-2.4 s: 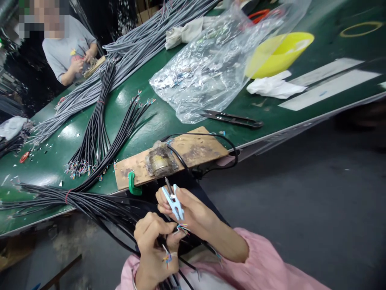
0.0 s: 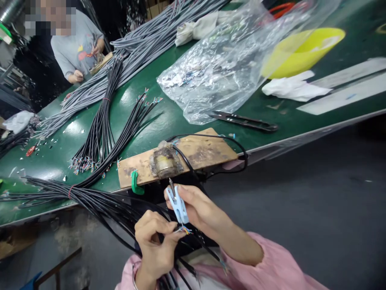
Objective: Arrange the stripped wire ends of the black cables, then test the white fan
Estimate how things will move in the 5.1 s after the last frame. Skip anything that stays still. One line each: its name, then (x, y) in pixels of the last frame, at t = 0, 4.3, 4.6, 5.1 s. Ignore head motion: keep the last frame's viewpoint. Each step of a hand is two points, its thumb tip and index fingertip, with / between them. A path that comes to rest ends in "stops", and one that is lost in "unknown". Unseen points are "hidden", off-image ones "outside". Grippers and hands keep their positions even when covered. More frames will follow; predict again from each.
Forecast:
bundle of black cables with red tie: (106, 203) (104, 192) (102, 200) (96, 203)
left hand: (182, 225)/(175, 238) (172, 250)/(168, 247) (202, 266)/(193, 251) (164, 250)/(164, 244)
right hand: (175, 186)/(166, 198) (165, 254)/(161, 244) (186, 223)/(183, 224) (164, 249)/(160, 245)

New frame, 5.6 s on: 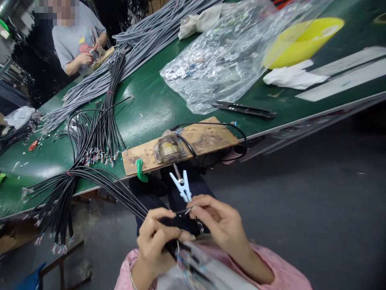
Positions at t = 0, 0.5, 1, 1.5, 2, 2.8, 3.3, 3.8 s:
bundle of black cables with red tie: (106, 182) (108, 186) (108, 184) (110, 185) (111, 184) stops
left hand: (181, 236)/(181, 232) (169, 218)/(177, 214) (182, 218)/(185, 221) (184, 218)/(184, 225) (185, 216)/(182, 224) (195, 232)/(191, 219) (191, 242)/(191, 241) (194, 227)/(185, 232)
right hand: (191, 203)/(188, 210) (192, 212)/(197, 225) (191, 199)/(186, 211) (190, 207)/(184, 217) (191, 205)/(187, 216) (188, 208)/(183, 221) (189, 218)/(179, 221) (200, 205)/(196, 217)

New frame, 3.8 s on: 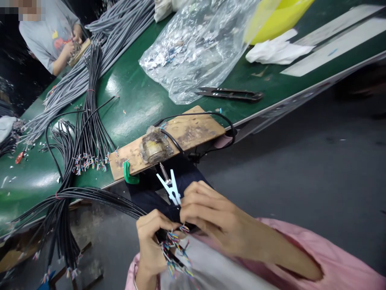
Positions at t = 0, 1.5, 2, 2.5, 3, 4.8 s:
bundle of black cables with red tie: (98, 195) (93, 196) (94, 200) (96, 201) (95, 203) hidden
left hand: (187, 231)/(179, 236) (176, 229)/(171, 226) (180, 233)/(177, 226) (183, 230)/(184, 223) (178, 244)/(182, 248) unknown
right hand: (190, 208)/(187, 222) (186, 207)/(186, 217) (182, 226)/(183, 226) (203, 223)/(203, 236) (193, 240)/(180, 250) (194, 214)/(181, 221)

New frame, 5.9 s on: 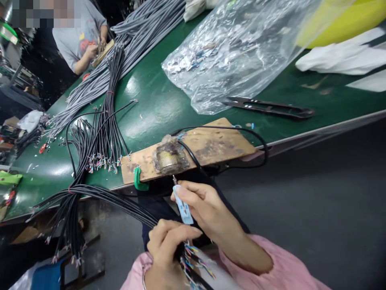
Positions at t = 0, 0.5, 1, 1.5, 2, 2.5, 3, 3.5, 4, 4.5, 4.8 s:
bundle of black cables with red tie: (107, 196) (111, 196) (104, 200) (102, 206) (102, 208) (103, 207) (104, 205) (105, 207) (104, 204) stops
left hand: (197, 252)/(196, 233) (198, 256)/(201, 244) (173, 232)/(177, 223) (179, 251)/(179, 252) (178, 250)/(180, 258) (182, 253)/(183, 254) (173, 241)/(179, 251) (169, 235)/(175, 251) (191, 260)/(195, 242) (178, 268)/(180, 265) unknown
right hand: (172, 187)/(175, 202) (195, 206)/(193, 226) (214, 218)/(218, 228) (186, 236)/(173, 235) (189, 247)/(182, 255) (186, 240)/(183, 249) (186, 237)/(183, 246) (179, 237)/(173, 240) (189, 236)/(184, 250) (192, 252)/(179, 253) (199, 244)/(184, 253)

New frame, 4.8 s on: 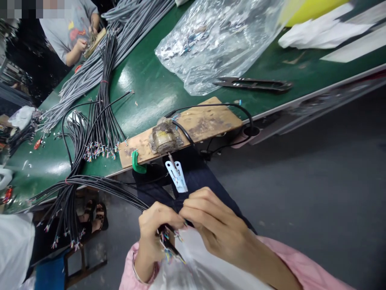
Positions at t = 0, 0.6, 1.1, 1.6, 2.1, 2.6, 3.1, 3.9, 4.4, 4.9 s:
right hand: (194, 211)/(180, 219) (169, 164)/(178, 183) (163, 164)/(179, 182) (193, 176)/(195, 202) (185, 203)/(191, 209) (182, 203)/(179, 210) (188, 199)/(183, 204) (181, 204)/(178, 211) (193, 192)/(196, 205) (190, 205)/(180, 211)

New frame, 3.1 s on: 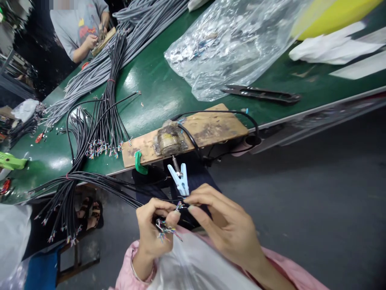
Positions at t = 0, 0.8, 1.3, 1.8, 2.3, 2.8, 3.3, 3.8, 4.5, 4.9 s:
left hand: (178, 210)/(176, 212) (178, 218)/(181, 205) (182, 236)/(189, 236) (190, 247)/(187, 227) (180, 209)/(186, 221) (182, 202)/(196, 205) (182, 210)/(197, 214) (181, 213)/(174, 205) (174, 221)/(174, 220) (172, 213)/(173, 219)
right hand: (189, 201)/(184, 206) (182, 206)/(178, 212) (195, 195)/(197, 208) (191, 208)/(180, 213) (188, 165)/(169, 182) (181, 164)/(178, 183) (193, 181)/(182, 195) (208, 183)/(207, 186) (178, 209)/(172, 213) (179, 205)/(176, 215)

